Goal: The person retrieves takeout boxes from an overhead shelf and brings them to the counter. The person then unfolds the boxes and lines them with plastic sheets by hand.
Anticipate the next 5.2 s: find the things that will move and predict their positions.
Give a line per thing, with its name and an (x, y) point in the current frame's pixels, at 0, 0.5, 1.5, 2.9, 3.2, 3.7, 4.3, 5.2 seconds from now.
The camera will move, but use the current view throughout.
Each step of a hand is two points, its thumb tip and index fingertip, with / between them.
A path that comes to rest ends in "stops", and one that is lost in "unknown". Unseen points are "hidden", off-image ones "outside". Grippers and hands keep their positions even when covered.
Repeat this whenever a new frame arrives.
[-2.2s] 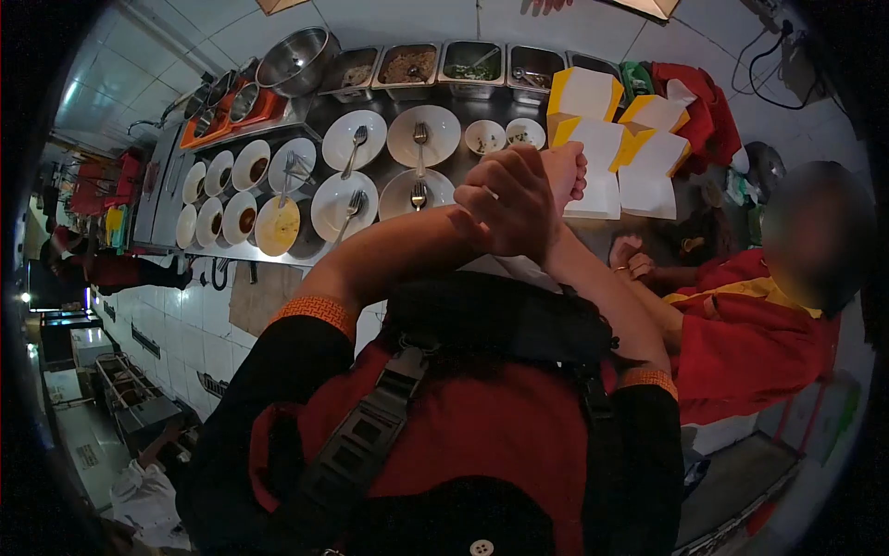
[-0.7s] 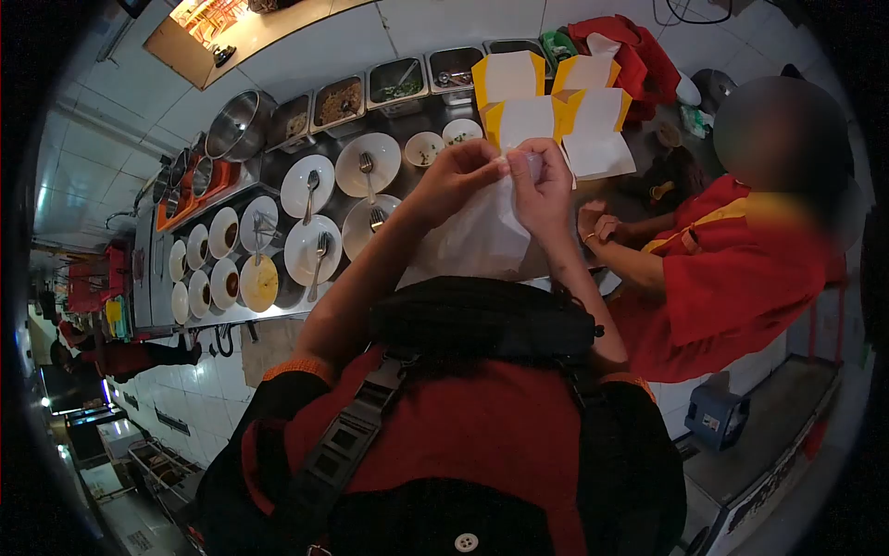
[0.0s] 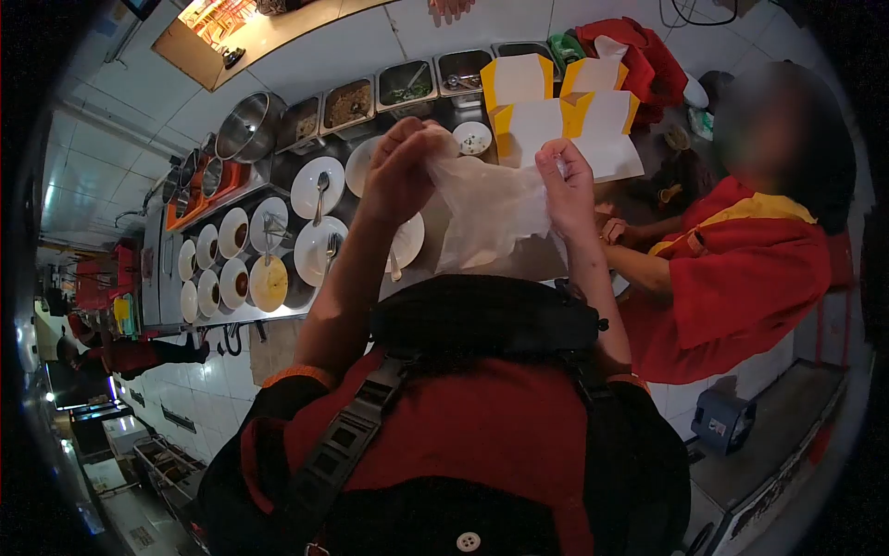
translucent plastic sheet: (489, 206) (462, 188) (463, 198) (426, 232) (408, 261) (374, 313) (438, 354) (401, 339)
left hand: (419, 131)/(421, 144) (335, 91)/(339, 106) (391, 150)/(384, 111) (397, 87)/(387, 77) (367, 127)/(337, 123) (271, 286)/(286, 254) (380, 337)/(379, 320) (359, 231)/(350, 228)
right hand: (534, 149)/(539, 155) (545, 133)/(547, 140) (522, 189)/(524, 194) (460, 324)/(455, 243) (451, 258)/(450, 250) (459, 251)/(448, 259) (470, 283)/(469, 301) (465, 243)/(501, 254)

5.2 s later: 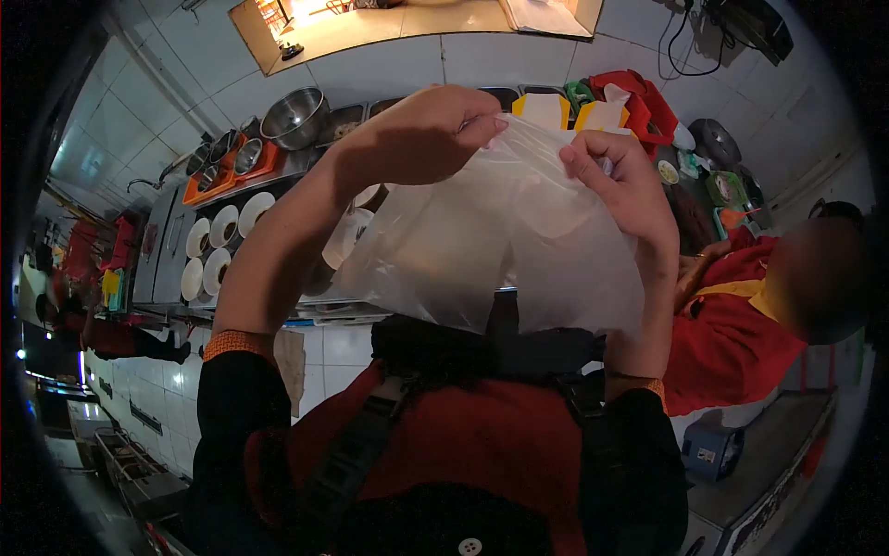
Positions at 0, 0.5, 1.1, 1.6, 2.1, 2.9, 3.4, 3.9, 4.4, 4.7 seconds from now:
translucent plastic sheet: (500, 229) (468, 213) (498, 189) (508, 191) (494, 189) (498, 219) (502, 224) (511, 245) (520, 257) (513, 262)
left hand: (508, 122)/(481, 136) (447, 186)/(424, 170) (458, 146)/(449, 134) (454, 159)/(451, 144) (445, 159)/(445, 153) (438, 206)/(434, 215) (464, 182)/(459, 207) (500, 200)/(489, 222) (491, 219)/(488, 209) (492, 258)/(493, 238)
right hand: (561, 151)/(575, 171) (540, 152)/(530, 140) (553, 151)/(529, 147) (533, 178)/(523, 183) (498, 174)/(487, 168) (507, 212)/(498, 197) (526, 226)/(513, 200) (545, 228)/(546, 243) (529, 262)/(532, 264) (528, 267)/(531, 275)

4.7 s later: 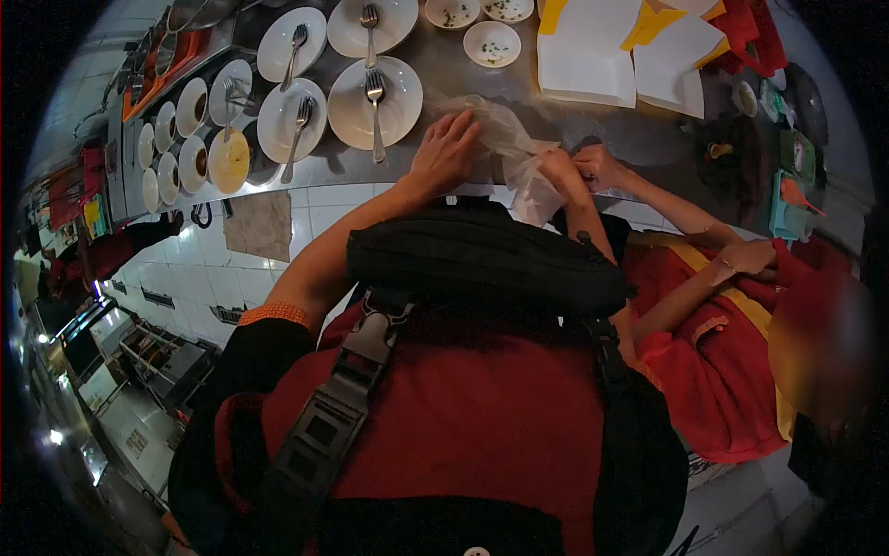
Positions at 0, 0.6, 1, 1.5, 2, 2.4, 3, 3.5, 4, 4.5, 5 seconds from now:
translucent plastic sheet: (508, 146) (491, 134) (490, 134) (488, 128) (485, 134) (478, 135) (459, 144) (414, 164) (458, 143) (483, 134) (469, 56)
translucent plastic sheet: hidden hidden hidden hidden hidden hidden hidden (514, 141) (537, 158) (551, 122) (534, 112)
left hand: (475, 146)/(481, 119) (480, 144)/(485, 103) (484, 142)/(484, 104) (480, 151)/(484, 110) (472, 161)/(483, 121) (467, 166)/(479, 128) (446, 184)/(460, 148) (402, 203)/(423, 170) (441, 144)/(452, 123) (525, 91)/(519, 96) (464, 10)/(463, 22)
right hand: (531, 150)/(533, 158) (505, 122)/(519, 104) (495, 149)/(501, 115) (491, 165)/(492, 116) (499, 175)/(492, 125) (501, 177)/(491, 129) (509, 182)/(496, 136) (513, 180)/(500, 137) (552, 126)/(549, 122) (564, 86)/(548, 81) (577, 108)/(580, 92)

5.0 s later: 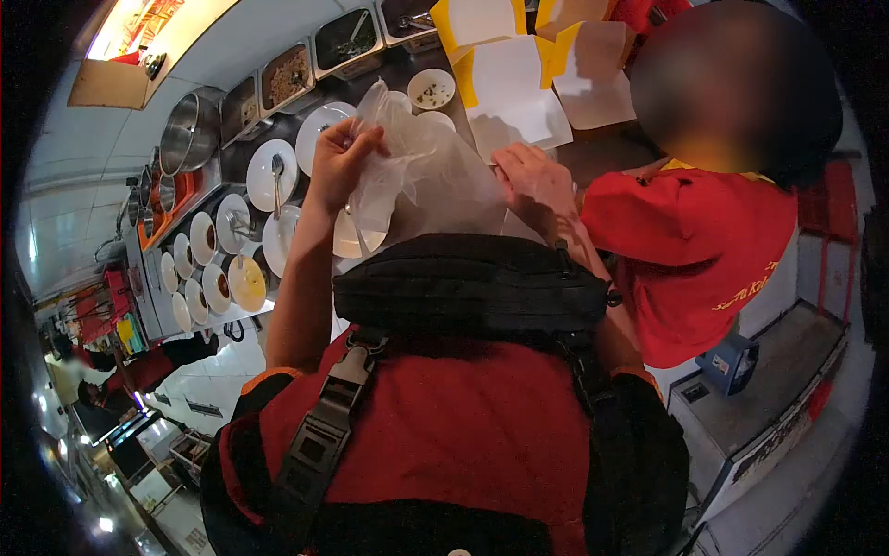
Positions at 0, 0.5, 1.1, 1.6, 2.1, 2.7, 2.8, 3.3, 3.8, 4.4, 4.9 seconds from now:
translucent plastic sheet: (396, 167) (490, 179) (484, 193) (410, 143) (442, 168) (474, 184) (475, 186) (492, 144) (494, 129) (407, 152) (376, 178)
translucent plastic sheet: (461, 195) hidden hidden (451, 167) (503, 127) (503, 106) (497, 111) (532, 120) (522, 117) stops
left hand: (378, 130)/(382, 139) (455, 179)/(510, 140) (452, 192)/(513, 163) (393, 95)/(398, 109) (451, 114)/(452, 128) (480, 129)/(472, 148) (482, 126)/(470, 146) (486, 125)/(477, 121) (481, 127)/(471, 123) (412, 123)/(408, 104) (353, 140)/(358, 144)
right hand: (503, 171)/(500, 156) (463, 135)/(456, 117) (448, 157)/(444, 141) (451, 125)/(438, 126) (553, 104)/(557, 108) (538, 88)/(555, 82) (509, 108)/(523, 101) (489, 136)/(515, 112) (490, 128)/(507, 107) (454, 138)/(452, 124) (444, 146)/(389, 137)

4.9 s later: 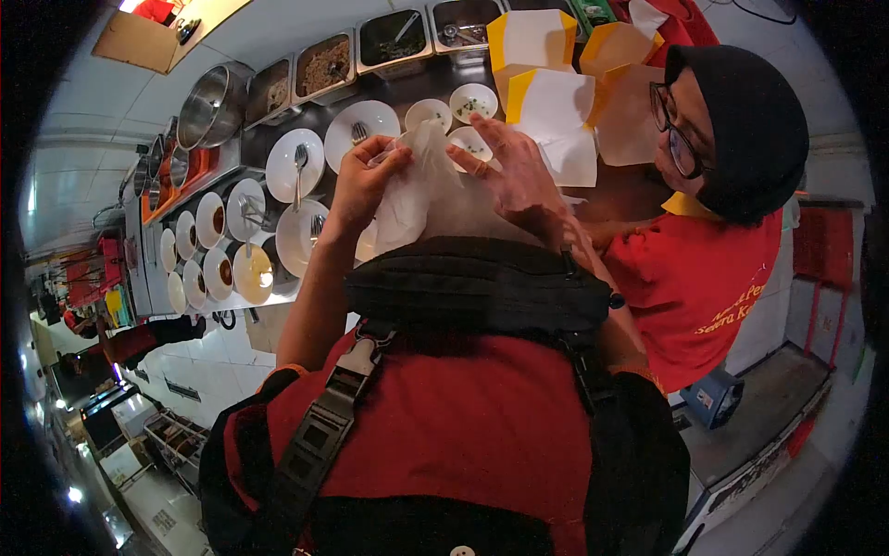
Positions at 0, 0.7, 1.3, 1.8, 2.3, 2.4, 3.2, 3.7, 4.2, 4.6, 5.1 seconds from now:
translucent plastic sheet: (424, 188) (428, 190) (475, 108) (465, 79) (486, 99) (498, 118) (617, 135) (636, 135) (636, 138) (639, 144) (631, 136)
left hand: (405, 145)/(408, 150) (402, 135)/(406, 137) (453, 45)/(458, 48) (452, 59)/(455, 63) (457, 114)/(470, 104) (448, 112)/(459, 107) (589, 121)/(575, 128) (618, 150)/(623, 141) (597, 144)/(593, 141) (635, 119)/(636, 117) (601, 143)/(615, 125)
right hand: (494, 167)/(446, 149) (464, 179)/(434, 144) (498, 107)/(497, 117) (471, 95)/(483, 100) (509, 95)/(510, 96) (536, 101)/(538, 102) (657, 138)/(662, 145) (661, 142)/(662, 148) (660, 139)/(660, 151) (668, 139)/(669, 145) (661, 142)/(674, 148)

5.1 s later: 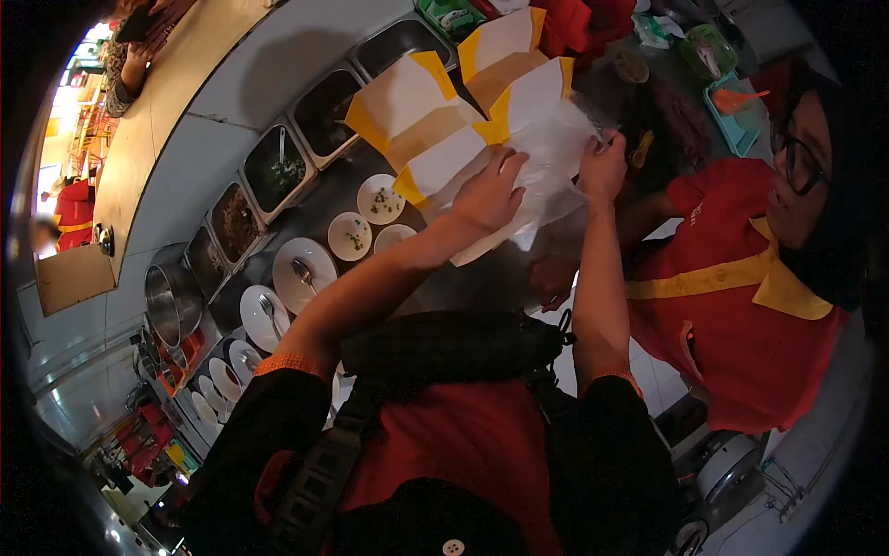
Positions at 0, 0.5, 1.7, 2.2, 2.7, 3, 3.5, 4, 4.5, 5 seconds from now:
translucent plastic sheet: (553, 160) (552, 167) (584, 141) (584, 141) (584, 141) (584, 141) (584, 141) (559, 148) (563, 150) (571, 145)
translucent plastic sheet: (503, 229) (487, 212) (483, 215) (477, 218) (486, 222) (486, 222) (486, 222) (507, 204) stops
left hand: (521, 189)/(529, 161) (494, 225)/(490, 203) (444, 225)/(430, 243) (454, 232)/(433, 246) (465, 233)/(450, 219) (506, 231)/(526, 184) (469, 244)/(467, 215) (492, 229)/(506, 212) (488, 216)/(515, 197) (476, 222)/(489, 203)
right hand: (591, 135)/(609, 132) (584, 138)/(606, 123) (552, 173)/(552, 139) (533, 183)/(507, 155) (532, 180)/(500, 150) (525, 183)/(494, 151) (537, 191)/(509, 152) (561, 140)/(572, 117) (547, 158)/(570, 120) (579, 160)/(595, 145)

